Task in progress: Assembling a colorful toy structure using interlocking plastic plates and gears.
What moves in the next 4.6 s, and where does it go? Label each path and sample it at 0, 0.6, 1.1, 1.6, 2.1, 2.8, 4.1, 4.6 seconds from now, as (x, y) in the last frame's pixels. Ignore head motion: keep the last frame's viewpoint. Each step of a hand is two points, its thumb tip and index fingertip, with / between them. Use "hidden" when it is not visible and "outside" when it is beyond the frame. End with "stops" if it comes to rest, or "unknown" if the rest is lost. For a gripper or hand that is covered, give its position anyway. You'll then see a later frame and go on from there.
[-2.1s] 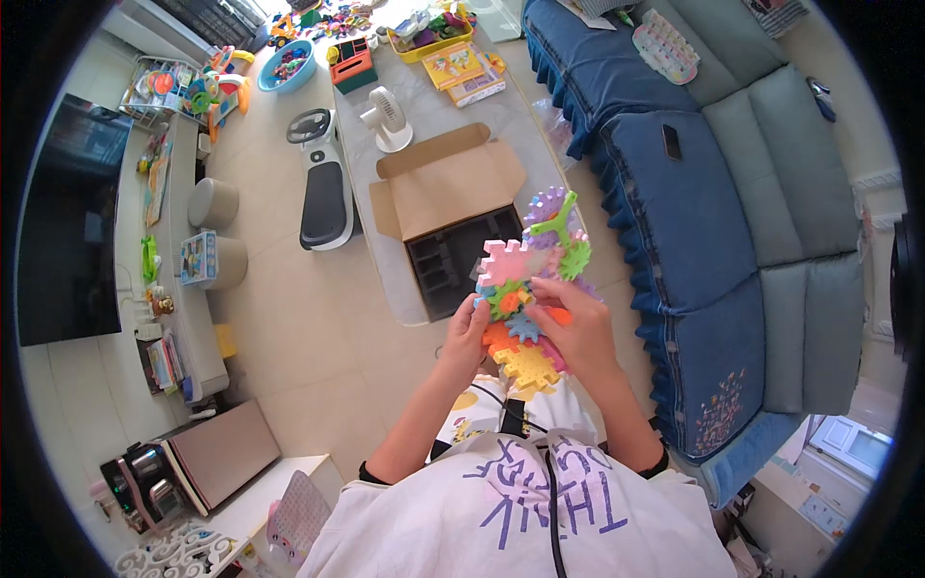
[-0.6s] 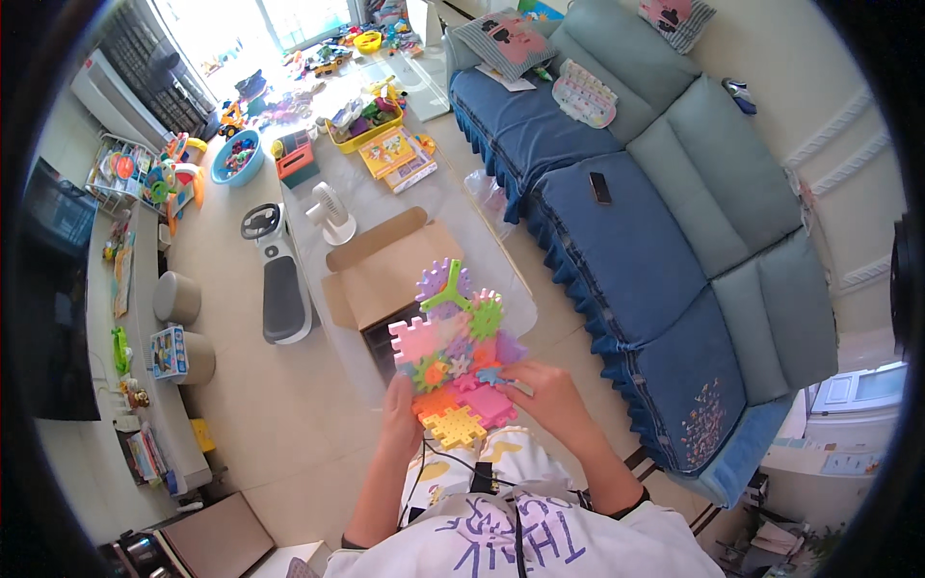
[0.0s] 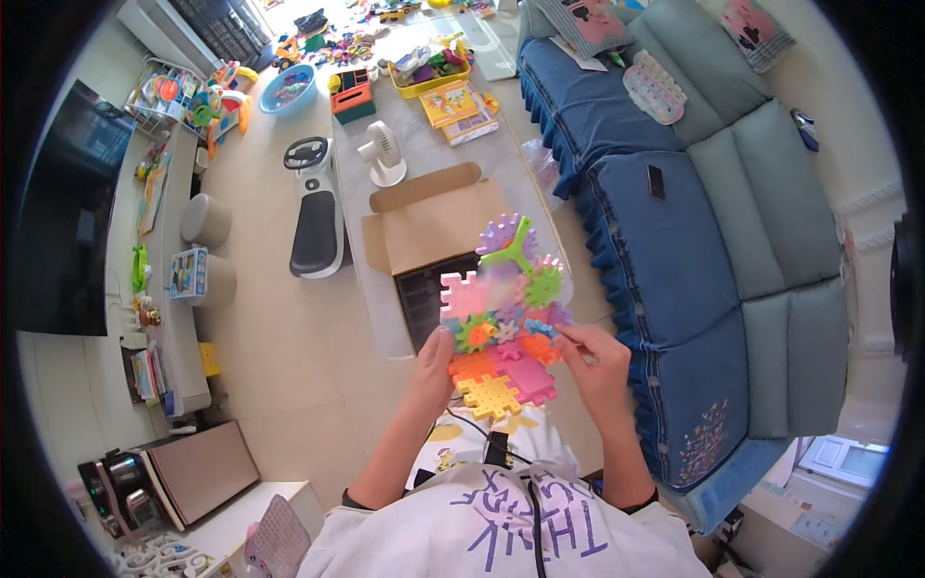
colorful plate and gear structure: (503, 316) (500, 317) (510, 324) (510, 321) (512, 324) stops
blue plastic gear: (541, 328) (536, 303) (500, 308) (512, 326) (514, 330) (509, 357) (574, 313) (579, 324)
left hand: (446, 333)/(464, 321) (443, 331)/(464, 327) (456, 329)/(477, 327) (457, 328)/(476, 333) (463, 329)/(480, 335) (470, 334)/(484, 341) (458, 335)/(477, 335) (454, 334)/(473, 331)
right hand: (558, 343)/(561, 330) (555, 321)/(563, 306) (520, 333)/(522, 323) (529, 343)/(536, 332) (517, 354)/(526, 339) (515, 361)/(529, 339) (588, 327)/(593, 311) (597, 334)/(600, 315)

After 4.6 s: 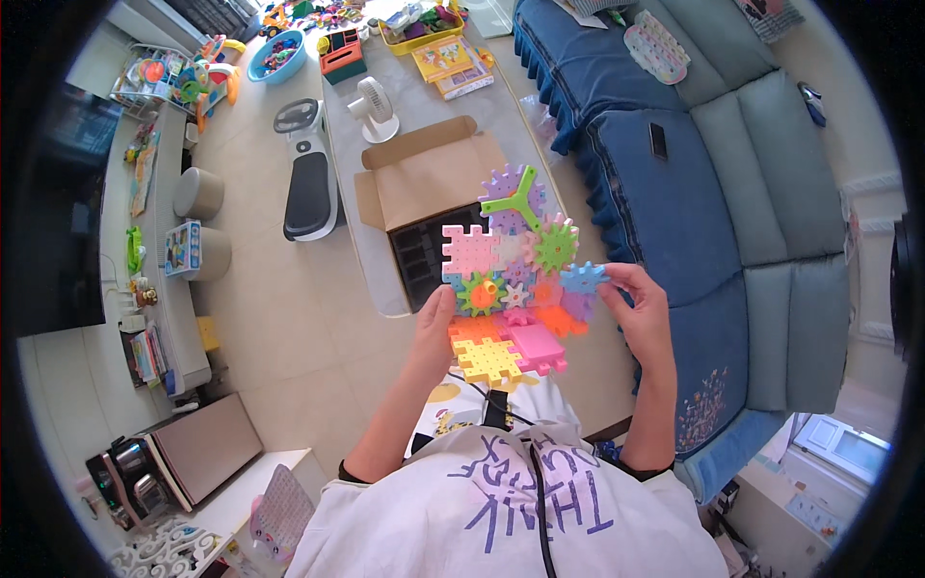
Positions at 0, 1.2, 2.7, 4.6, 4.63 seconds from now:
blue plastic gear: (582, 279) (552, 293) (562, 291) (549, 291) (549, 291)
right hand: (602, 289)/(605, 269) (550, 302)/(583, 246) (559, 302)/(588, 253) stops

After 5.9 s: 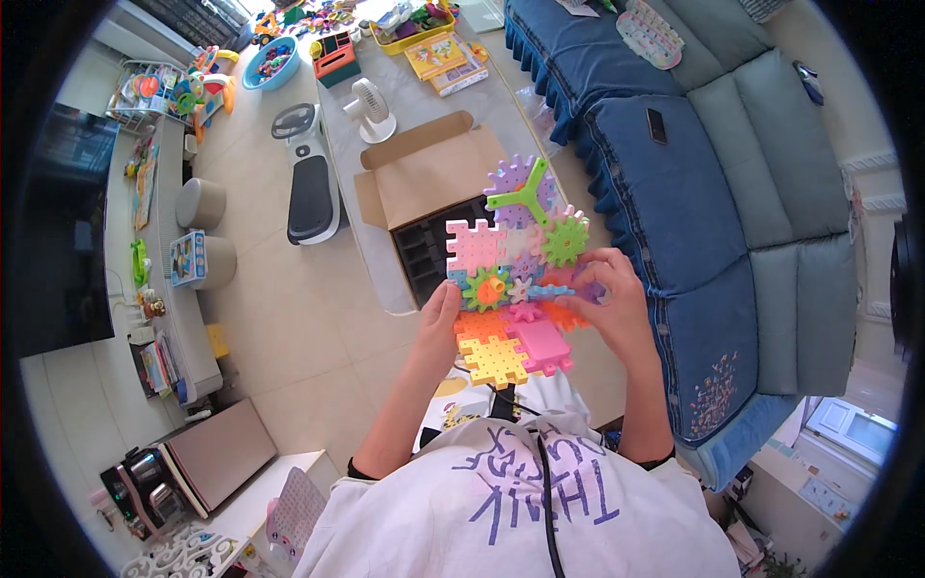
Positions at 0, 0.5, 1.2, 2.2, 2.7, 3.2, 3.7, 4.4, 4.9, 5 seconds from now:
blue plastic gear: (549, 292) (553, 284) (553, 285) (553, 286) (555, 285) (553, 286) (531, 258) (511, 248) stops
left hand: (453, 284)/(476, 277) (451, 282)/(469, 273) (456, 283)/(478, 280) (454, 286)/(473, 280) (457, 285)/(478, 277) (456, 284)/(477, 278) (461, 282)/(485, 277) (469, 283)/(489, 278) stops
right hand: (566, 303)/(585, 289) (571, 286)/(584, 274) (574, 286)/(579, 269) (576, 288)/(576, 275) (580, 284)/(579, 270) (576, 296)/(581, 278) (559, 265)/(562, 247) (540, 256)/(543, 241) (535, 262)/(543, 250) (537, 264)/(547, 256)

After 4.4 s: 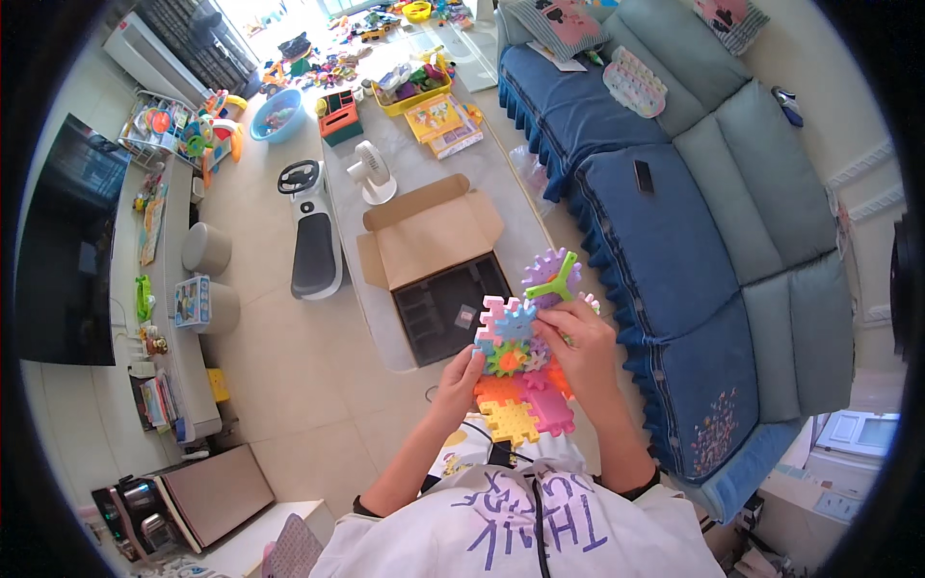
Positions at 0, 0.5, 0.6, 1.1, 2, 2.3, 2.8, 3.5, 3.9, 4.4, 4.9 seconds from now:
right hand: (542, 327)/(545, 314) (538, 332)/(545, 321) (540, 334)/(548, 326) (551, 332)/(561, 325) (540, 338)/(542, 313) (535, 344)/(537, 306) (539, 338)/(539, 311) (551, 329)/(546, 308) stops

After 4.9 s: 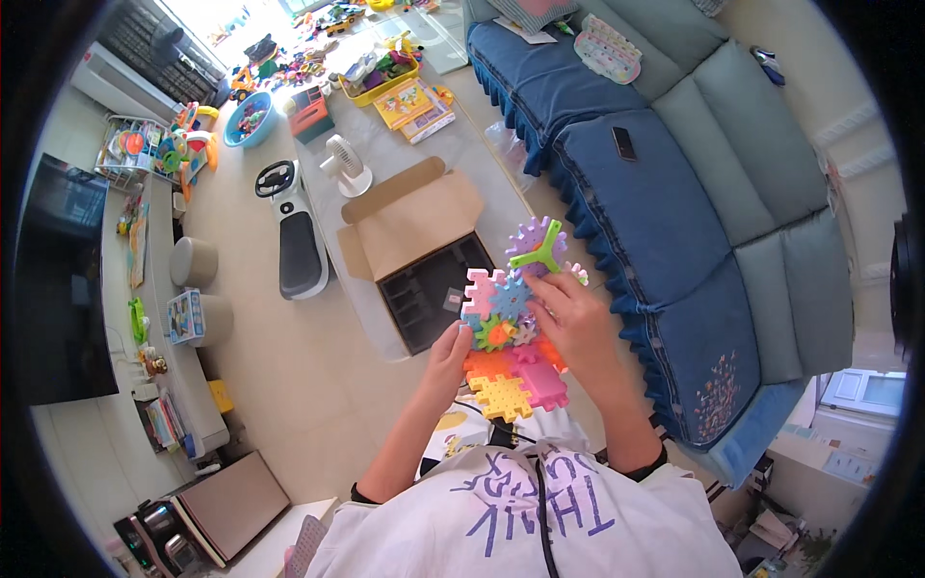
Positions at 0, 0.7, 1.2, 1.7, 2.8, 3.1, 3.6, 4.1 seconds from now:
colorful plate and gear structure: (520, 321) (516, 320) (517, 306) (537, 309) (543, 301) (519, 313) (530, 309) (532, 308)
blue plastic gear: (510, 298) (500, 294) (487, 291) (509, 297) (516, 285) (493, 299) (513, 299) (535, 301)
left hand: (466, 326)/(482, 329) (456, 330)/(474, 326) (463, 340)/(480, 329) (490, 349)/(502, 334) (489, 333)/(502, 322) (474, 352)/(488, 336) (489, 341)/(500, 329) (487, 340)/(500, 327)
right hand: (538, 306)/(532, 280) (659, 478)/(662, 456) unknown

